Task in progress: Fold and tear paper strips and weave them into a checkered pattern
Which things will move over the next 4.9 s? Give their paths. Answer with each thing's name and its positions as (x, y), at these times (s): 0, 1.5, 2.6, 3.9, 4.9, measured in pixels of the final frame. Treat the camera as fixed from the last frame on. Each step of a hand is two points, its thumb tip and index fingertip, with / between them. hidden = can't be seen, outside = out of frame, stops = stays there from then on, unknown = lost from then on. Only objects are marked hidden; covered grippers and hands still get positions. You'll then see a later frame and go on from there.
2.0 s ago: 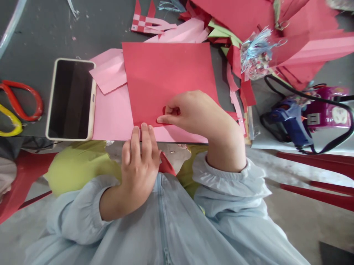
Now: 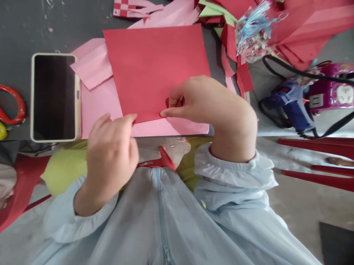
left hand: (128, 136)/(138, 117) (143, 140)/(153, 123) (164, 144)/(164, 118) (172, 144)/(178, 119) (175, 141)/(188, 117)
right hand: (163, 110)/(172, 115) (155, 115)/(163, 120) (183, 111)/(184, 114) (181, 111)/(186, 114) (198, 106)/(200, 112)

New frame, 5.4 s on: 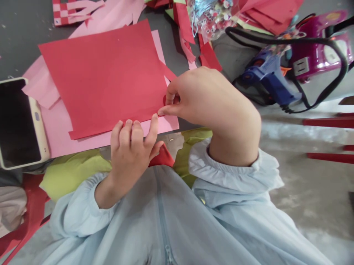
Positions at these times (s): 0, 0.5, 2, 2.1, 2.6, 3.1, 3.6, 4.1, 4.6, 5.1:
red paper sheet with folded edge: (107, 79) (106, 80) (109, 77) (108, 78) (110, 76) (108, 78) (105, 100) (110, 231) outside outside
left hand: (163, 145)/(159, 118) (162, 143)/(159, 117) (162, 140)/(165, 115) (162, 140)/(165, 115) (159, 139)/(166, 116) (147, 121)/(142, 112) (114, 127)/(121, 127) (91, 240)/(85, 213) outside outside
right hand: (163, 107)/(170, 112) (169, 102)/(177, 108) (172, 103)/(191, 99) (183, 92)/(200, 93) (177, 102)/(198, 100) (168, 78)/(175, 94) (137, 107)/(142, 85) (95, 248)/(129, 222) outside outside

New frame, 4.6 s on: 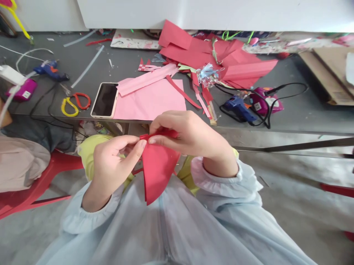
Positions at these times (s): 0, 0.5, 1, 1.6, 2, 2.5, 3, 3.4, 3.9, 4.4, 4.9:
red paper sheet with folded edge: (159, 163) (162, 170) (161, 172) (159, 168) (156, 169) (156, 160) (162, 169) (167, 157) (174, 144) (147, 141) (160, 117)
left hand: (143, 141)/(142, 144) (147, 150)/(147, 153) (152, 149)/(151, 148) (153, 149)/(151, 149) (153, 148)/(151, 147) (153, 152)/(156, 158) (159, 155)/(161, 157) (158, 157)/(158, 161) (145, 155)/(144, 159) (146, 126)/(147, 112) (163, 103)/(171, 80)
right hand: (147, 141)/(154, 141) (153, 147)/(150, 145) (156, 141)/(154, 148) (153, 138)/(149, 144) (153, 140)/(149, 145) (161, 129)/(160, 132) (155, 142)/(159, 146) (167, 126)/(172, 130) (195, 114)/(200, 119) (178, 135)/(172, 132) (170, 98)/(167, 98)

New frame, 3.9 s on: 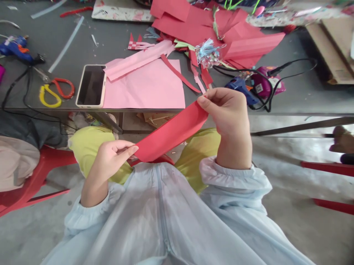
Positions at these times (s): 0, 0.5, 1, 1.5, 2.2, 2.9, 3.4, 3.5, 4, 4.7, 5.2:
red paper sheet with folded edge: (170, 134) (141, 132) (155, 104) (147, 102) (153, 103) (159, 91) (159, 94) stops
left hand: (140, 148)/(139, 151) (139, 115)/(140, 99) (157, 87)/(165, 59) (148, 83)/(149, 75) (153, 79)/(153, 80) (156, 77)/(154, 81) (156, 78)/(156, 80) (155, 77)/(155, 80) (155, 76)/(154, 79) (156, 78)/(154, 80) (156, 79)/(154, 82)
right hand: (193, 99)/(198, 104) (175, 123)/(168, 120) (165, 80)/(162, 81) (153, 81)/(160, 78) (152, 69)/(154, 73) (156, 61)/(157, 73) (154, 69)/(157, 75) (154, 68)/(157, 76) (153, 68)/(156, 75) (153, 70)/(156, 77) (153, 71)/(156, 79)

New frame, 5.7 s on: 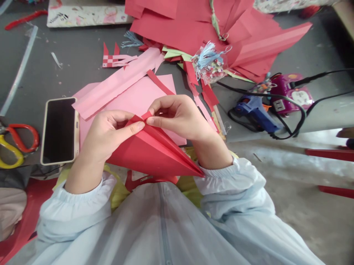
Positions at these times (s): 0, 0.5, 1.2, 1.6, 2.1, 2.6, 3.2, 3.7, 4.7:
red paper sheet with folded edge: (152, 151) (152, 151) (153, 151) (154, 151) (154, 151) (152, 149) (153, 153) (154, 152) (153, 97)
left hand: (147, 124)/(144, 124) (146, 125)/(140, 131) (145, 124)/(142, 126) (146, 129)/(141, 130) (145, 127)/(141, 127) (144, 124)/(140, 126) (143, 124)/(138, 123) (142, 124)/(137, 122) (74, 89)/(76, 86)
right hand: (140, 127)/(147, 120) (141, 126)/(147, 123) (143, 126)/(146, 120) (142, 130)/(149, 125) (144, 129)/(149, 123) (143, 129)/(151, 124) (147, 130)/(151, 124) (149, 128)/(155, 122) (191, 63)/(181, 68)

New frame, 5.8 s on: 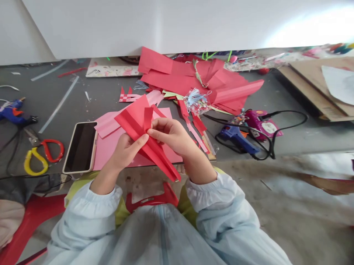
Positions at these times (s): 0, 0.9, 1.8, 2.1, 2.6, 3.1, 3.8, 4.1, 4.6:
red paper sheet with folded edge: (145, 132) (144, 136) (144, 134) (143, 133) (141, 131) (139, 131) (138, 126) stops
left hand: (149, 135)/(154, 136) (146, 134)/(149, 140) (144, 133)/(149, 139) (143, 133)/(146, 141) (142, 132)/(143, 143) (142, 130)/(145, 141) (146, 133)/(148, 143) (147, 134)/(148, 143) (145, 131)/(146, 145)
right hand: (143, 135)/(149, 133) (145, 136)/(151, 134) (148, 141)/(151, 136) (146, 142)/(152, 136) (146, 141)/(151, 135) (147, 141)/(151, 136) (147, 133)/(150, 132) stops

